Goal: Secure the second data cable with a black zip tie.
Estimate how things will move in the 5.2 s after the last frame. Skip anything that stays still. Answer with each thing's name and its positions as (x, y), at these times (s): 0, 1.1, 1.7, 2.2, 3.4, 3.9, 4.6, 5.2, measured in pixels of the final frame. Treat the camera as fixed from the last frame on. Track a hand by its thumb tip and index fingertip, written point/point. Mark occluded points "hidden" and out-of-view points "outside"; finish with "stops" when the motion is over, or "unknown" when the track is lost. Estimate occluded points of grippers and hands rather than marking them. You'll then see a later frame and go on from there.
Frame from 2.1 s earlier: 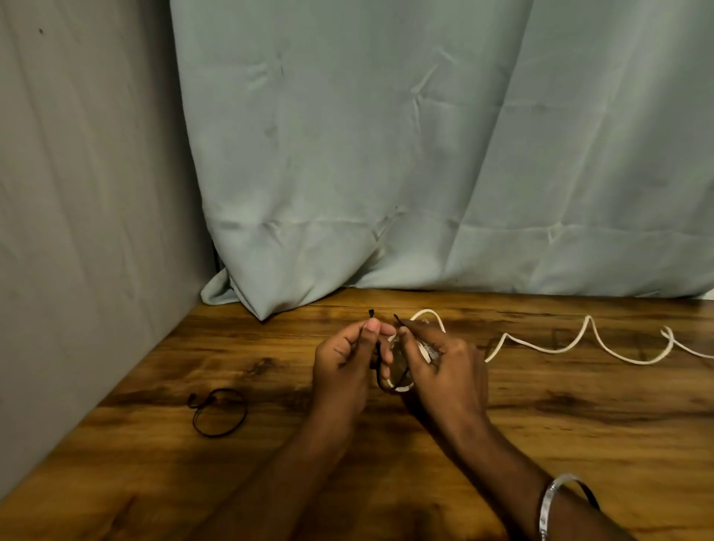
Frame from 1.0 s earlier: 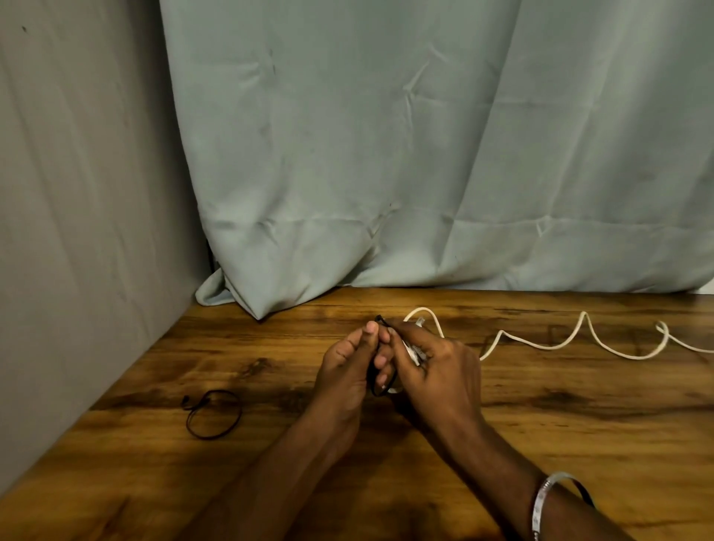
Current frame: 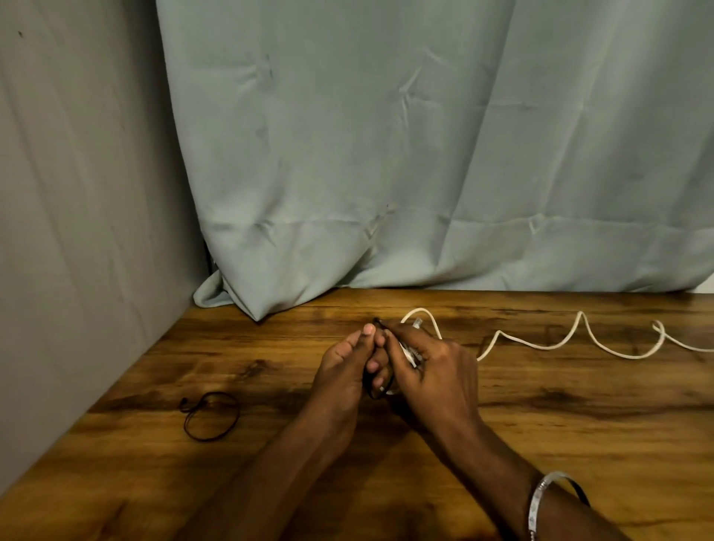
coiled white data cable: (407, 357) (382, 382) (384, 376) (364, 394) (376, 385) (375, 385) (389, 372) (386, 373)
black zip tie: (370, 361) (365, 370) (359, 336) (334, 338) (338, 336) (331, 337) (346, 315) (364, 305)
left hand: (374, 324)/(387, 346) (366, 338)/(370, 336) (340, 311)/(339, 307) (298, 299)/(301, 297) (305, 299)/(310, 294) (273, 295)/(282, 296) (362, 328)/(367, 329) (384, 343)/(384, 327)
right hand: (390, 332)/(382, 316) (376, 345)/(365, 334) (380, 337)/(369, 333) (357, 361)/(340, 352) (367, 354)/(353, 353) (367, 353)/(355, 349) (374, 349)/(368, 349) (381, 347)/(371, 346)

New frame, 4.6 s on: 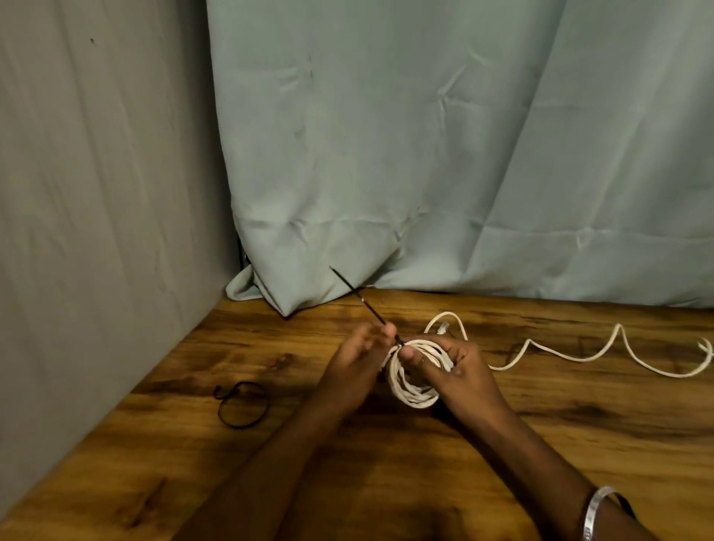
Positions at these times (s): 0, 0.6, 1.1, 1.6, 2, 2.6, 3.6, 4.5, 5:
coiled white data cable: (418, 374) (415, 374) (416, 373) (420, 387) (427, 394) (427, 389) (440, 398) (414, 365) (417, 365)
black zip tie: (376, 315) (395, 305) (398, 311) (407, 316) (423, 323) (436, 316) (439, 335) (411, 340) (411, 341)
left hand: (392, 328)/(396, 330) (415, 345)/(414, 328) (411, 348)/(407, 326) (416, 357)/(413, 355) (426, 364)/(423, 362) (427, 366)/(426, 365) (440, 372)/(444, 339) (410, 341)/(416, 325) (412, 340)/(416, 325)
right hand: (404, 350)/(398, 350) (411, 348)/(400, 347) (414, 342)/(401, 347) (418, 338)/(413, 331) (421, 334)/(413, 342) (429, 333)/(430, 346) (434, 338)/(432, 350) (410, 352)/(413, 323) (413, 357)/(427, 319)

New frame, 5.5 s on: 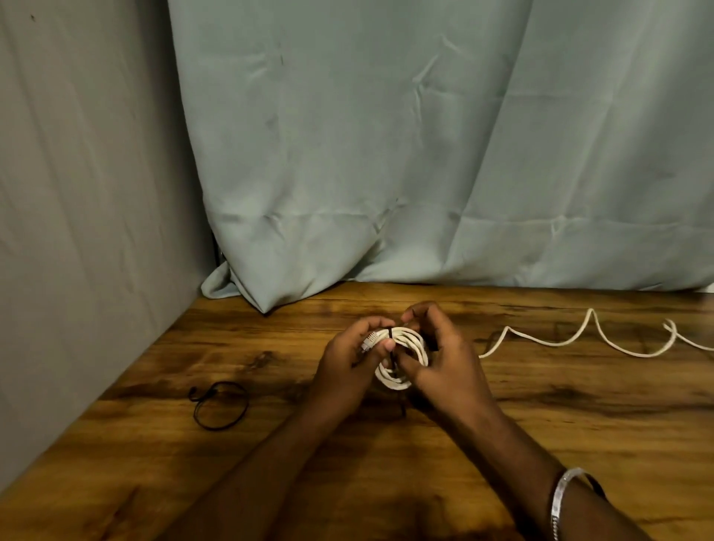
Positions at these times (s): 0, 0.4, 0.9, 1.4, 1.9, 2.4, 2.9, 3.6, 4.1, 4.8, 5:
coiled white data cable: (397, 358) (386, 358) (405, 374) (408, 379) (408, 380) (401, 375) (406, 379) (412, 378) (405, 371) (394, 364) (391, 363)
black zip tie: (393, 349) (388, 335) (428, 324) (427, 324) (425, 328) (423, 327) (422, 327) (412, 351) (404, 347) (391, 341) (390, 340)
left hand: (386, 340)/(390, 323) (385, 339)/(385, 323) (407, 353)/(407, 320) (408, 353)/(414, 336) (406, 355)/(412, 342) (400, 347)/(406, 337) (405, 355)/(411, 339) (406, 353)/(411, 339) (397, 345)/(409, 329) (392, 344)/(395, 329) (393, 347)/(394, 331)
right hand: (387, 350)/(401, 318) (390, 350)/(393, 332) (411, 324)/(409, 327) (411, 323)/(413, 330) (410, 322)/(411, 329) (413, 318)/(411, 326) (410, 322)/(410, 331) (401, 329)/(403, 348) (405, 323)/(394, 344) (396, 357)/(397, 304) (382, 353)/(395, 315)

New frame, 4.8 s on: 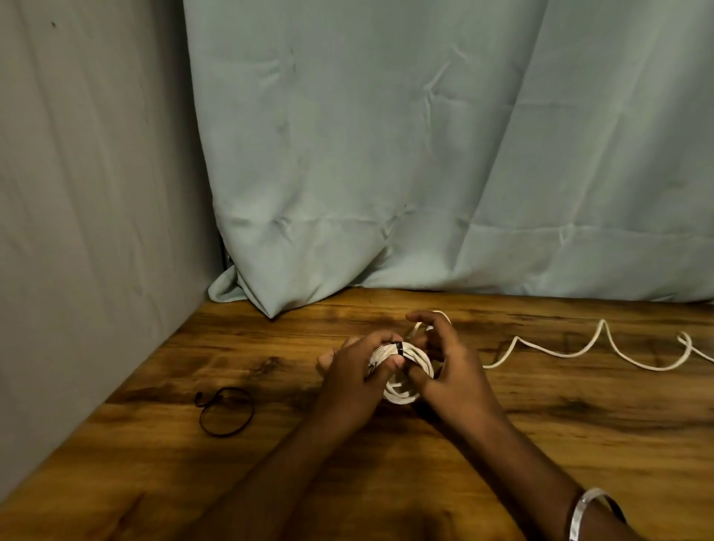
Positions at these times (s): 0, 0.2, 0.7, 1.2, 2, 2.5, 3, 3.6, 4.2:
coiled white data cable: (402, 373) (400, 372) (389, 373) (409, 388) (414, 397) (411, 378) (393, 367) (393, 372) (408, 369)
black zip tie: (399, 349) (398, 349) (391, 344) (411, 362) (418, 371) (409, 352) (391, 342) (389, 344) (407, 343)
left hand: (400, 353)/(403, 338) (401, 355)/(402, 339) (392, 354)/(394, 338) (409, 361)/(414, 341) (415, 375)/(425, 347) (402, 353)/(414, 329) (390, 342)/(395, 330) (387, 351)/(390, 336) (400, 348)/(405, 332)
right hand: (404, 366)/(406, 312) (390, 362)/(403, 323) (400, 354)/(402, 351) (416, 339)/(424, 353) (415, 362)/(413, 363) (413, 332)/(400, 346) (402, 356)/(412, 322) (393, 360)/(391, 345) (414, 342)/(412, 337)

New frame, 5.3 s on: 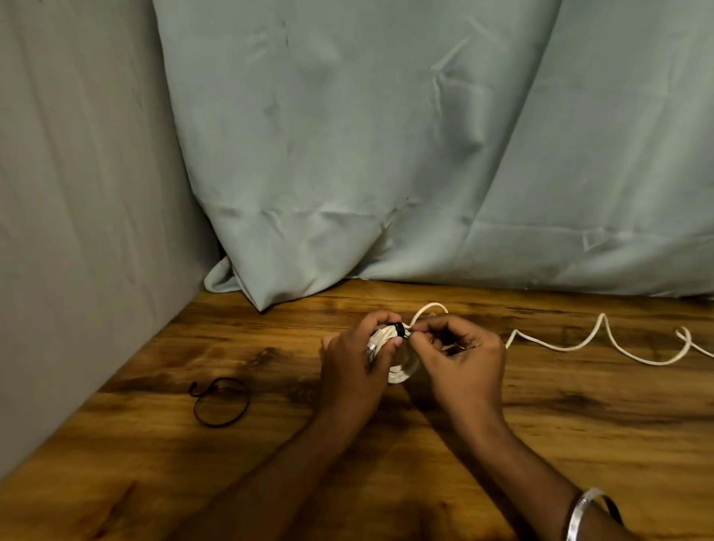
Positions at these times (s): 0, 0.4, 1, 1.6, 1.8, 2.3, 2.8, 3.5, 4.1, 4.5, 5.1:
coiled white data cable: (392, 352) (392, 354) (382, 349) (389, 348) (389, 350) (387, 348) (386, 345) stops
black zip tie: (400, 330) (404, 332) (392, 327) (399, 325) (401, 328) (402, 326) (399, 325) (393, 320) stops
right hand: (411, 336)/(412, 328) (413, 334)/(415, 334) (398, 335)/(394, 323) (412, 331)/(415, 321) (411, 335)/(411, 329) (408, 336)/(409, 331) (408, 330)/(405, 325) (404, 327)/(407, 316) (410, 325)/(404, 317) (402, 326)/(406, 310) (412, 323)/(408, 318)

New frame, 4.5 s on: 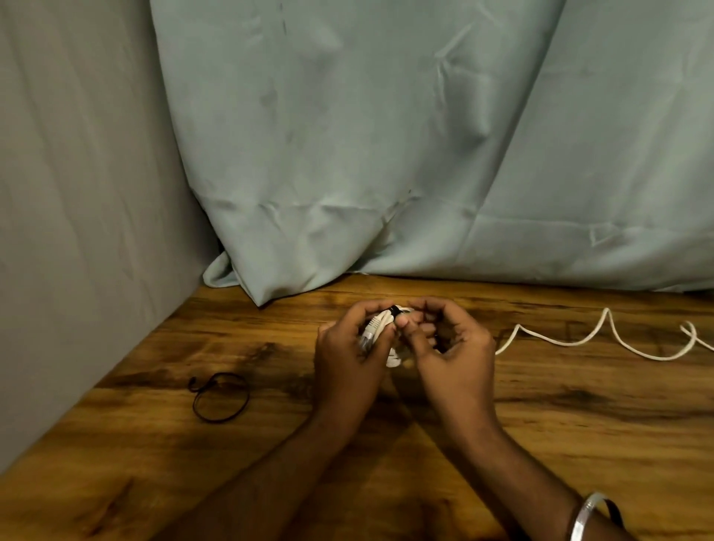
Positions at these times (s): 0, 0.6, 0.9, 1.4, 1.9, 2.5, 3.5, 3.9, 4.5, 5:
coiled white data cable: (383, 337) (382, 338) (380, 342) (379, 340) (381, 340) (381, 342) (377, 344) (385, 349) (391, 355) (381, 340)
black zip tie: (395, 311) (397, 315) (392, 319) (392, 317) (397, 319) (395, 321) (389, 322) (394, 329) (401, 325) (380, 317)
left hand: (395, 321)/(390, 303) (396, 324)/(392, 301) (392, 328)/(387, 307) (397, 327)/(400, 308) (402, 330)/(400, 312) (395, 329)/(388, 301) (392, 336)/(387, 316) (401, 337)/(394, 317) (407, 341)/(405, 326) (386, 330)/(379, 310)
right hand: (403, 320)/(407, 304) (414, 317)/(409, 313) (407, 321)/(400, 311) (395, 320)/(396, 308) (401, 326)/(397, 317) (405, 333)/(404, 321) (398, 326)/(395, 319) (399, 334)/(389, 319) (411, 332)/(406, 331) (405, 327)/(397, 299)

